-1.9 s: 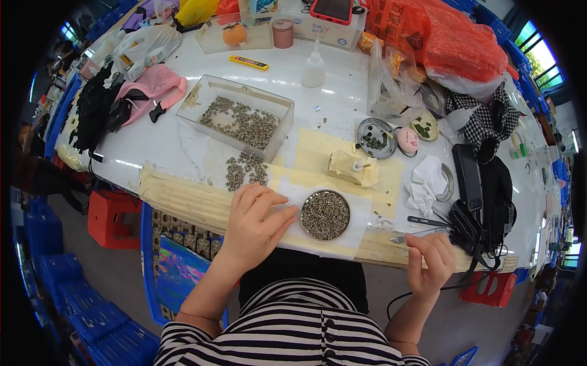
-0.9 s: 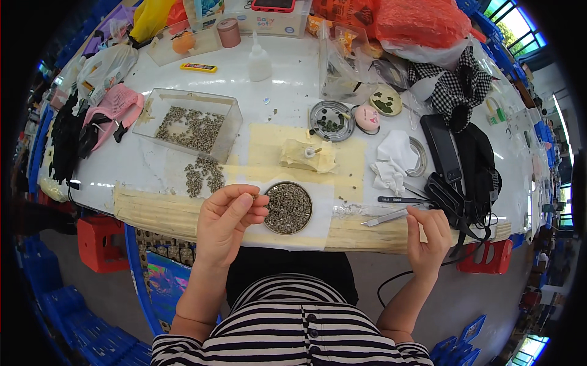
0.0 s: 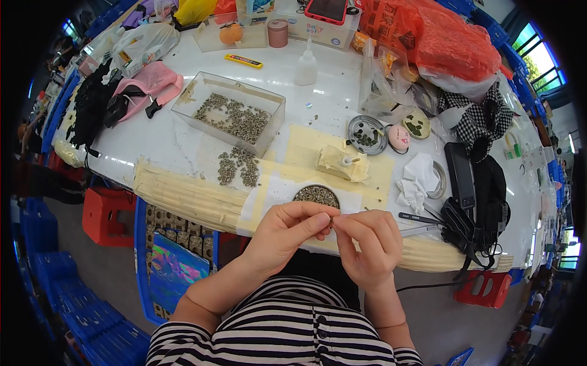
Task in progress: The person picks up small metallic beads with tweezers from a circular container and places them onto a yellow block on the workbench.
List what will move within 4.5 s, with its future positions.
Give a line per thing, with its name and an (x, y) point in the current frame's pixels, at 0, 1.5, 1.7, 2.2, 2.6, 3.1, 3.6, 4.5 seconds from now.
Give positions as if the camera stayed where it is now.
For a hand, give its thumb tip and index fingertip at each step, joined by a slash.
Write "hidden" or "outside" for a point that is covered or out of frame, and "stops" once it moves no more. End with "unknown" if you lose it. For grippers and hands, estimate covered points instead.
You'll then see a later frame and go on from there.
small metallic bead: (331, 219) (334, 226) (334, 228) (335, 231) (335, 229) (336, 231) stops
left hand: (320, 218)/(335, 209) (326, 234)/(329, 223) (324, 237)/(328, 227) (323, 237)/(328, 229) (326, 236)/(330, 223) stops
right hand: (339, 225)/(339, 219) (334, 227)/(340, 223) (336, 229)/(339, 224) (338, 233)/(340, 227) (335, 231)/(341, 226) (336, 232)/(341, 228) (337, 232)/(343, 228) (338, 234)/(344, 232)

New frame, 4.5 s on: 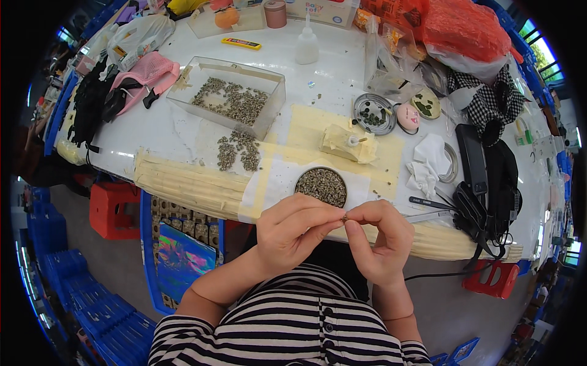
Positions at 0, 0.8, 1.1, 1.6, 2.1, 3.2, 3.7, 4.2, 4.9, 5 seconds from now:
small metallic bead: (345, 219) (344, 224) (342, 223) (340, 215) (338, 211) (342, 218) (345, 218) (341, 210) (335, 153) (335, 156)
left hand: (336, 222)/(338, 211) (336, 228)/(338, 216) (335, 226)/(337, 216) (332, 220)/(334, 208) (321, 210)/(332, 209) (324, 213)/(336, 220) (337, 224)/(338, 209) (332, 218)/(334, 207) (329, 159)/(330, 147) (327, 162)/(328, 150)
right hand: (345, 220)/(351, 218) (345, 222)/(348, 220) (345, 224)/(345, 219) (349, 223)/(347, 216) (345, 222)/(344, 205) (346, 221)/(346, 210) (346, 219)/(347, 212) (351, 215)/(350, 204) (363, 146)/(369, 140) (377, 146)/(383, 141)

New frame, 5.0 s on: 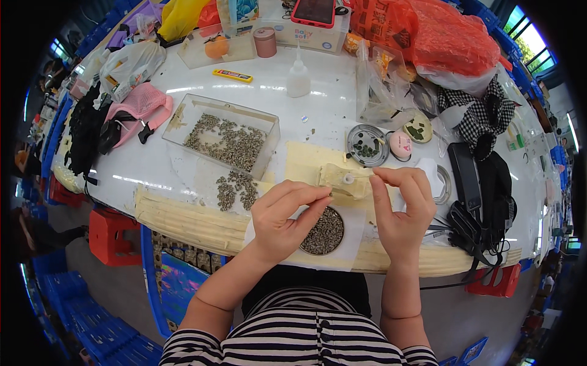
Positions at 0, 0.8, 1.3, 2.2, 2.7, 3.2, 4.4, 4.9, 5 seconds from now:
thin applicator stick: (363, 176) (351, 194) (350, 195) (350, 194) (350, 196) (351, 196) (355, 177) (359, 193) (357, 194)
right hand: (372, 180)/(377, 176) (369, 189)/(369, 186) (367, 189)/(368, 186) (367, 188)/(369, 188) (365, 188)/(368, 191) (365, 188)/(370, 192) (362, 177)/(371, 178) (368, 188)/(376, 191) (366, 188)/(374, 192)

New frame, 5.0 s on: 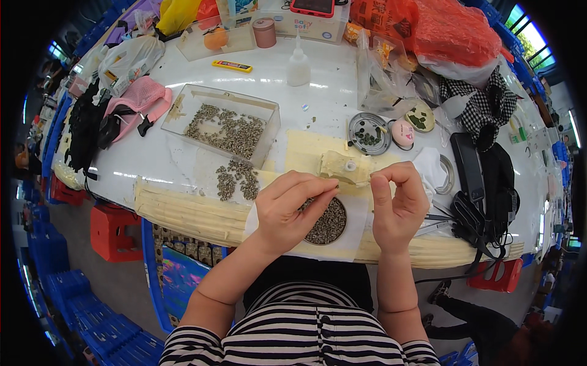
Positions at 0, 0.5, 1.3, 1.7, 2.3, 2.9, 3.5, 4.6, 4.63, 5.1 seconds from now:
thin applicator stick: (359, 181) (356, 182) (358, 164) stops
right hand: (368, 175)/(376, 179) (366, 176)/(374, 180) (365, 167)/(372, 162) (343, 197)/(335, 191) (341, 205)/(344, 186) (341, 203)/(342, 192) (338, 207)/(336, 192) (344, 202)/(351, 190) (343, 202)/(350, 190) (345, 200)/(346, 188)

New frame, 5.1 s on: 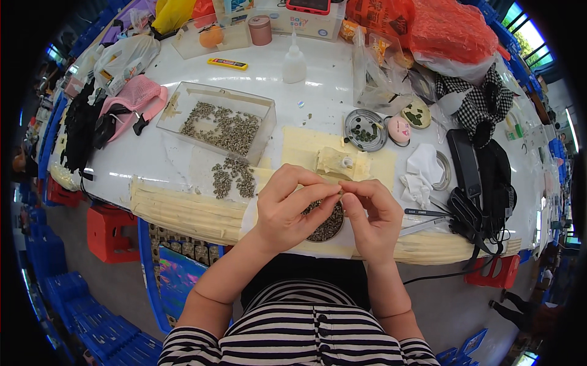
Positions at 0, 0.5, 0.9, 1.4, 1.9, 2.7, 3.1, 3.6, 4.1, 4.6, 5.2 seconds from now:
thin applicator stick: (354, 160) (354, 160) (354, 160) (354, 160) (354, 162) (353, 177) (352, 184) (352, 184) (359, 164) (365, 178) (351, 184)
right hand: (341, 197)/(342, 184) (343, 196)/(345, 193) (346, 194)/(344, 195) (356, 187)/(360, 179) (357, 168)/(363, 161) unknown

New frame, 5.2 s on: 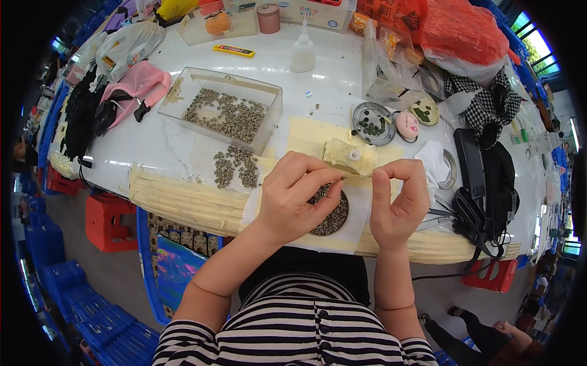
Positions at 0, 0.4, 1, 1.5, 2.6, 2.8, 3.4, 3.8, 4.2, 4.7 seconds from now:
small metallic bead: (342, 178) (342, 178) (343, 178) (343, 179) (342, 184) (342, 183) (331, 182) (338, 190) (342, 194) (345, 197)
thin applicator stick: (360, 178) (359, 177) (359, 177) (363, 154) stops
right hand: (370, 169)/(379, 174) (370, 169)/(378, 174) (368, 168)/(379, 174) (367, 156)/(376, 155) (347, 192)/(349, 178) (345, 192)/(347, 177) (332, 199)/(337, 177) (337, 196)/(345, 184) (341, 200)/(343, 192) (341, 204)/(345, 196)

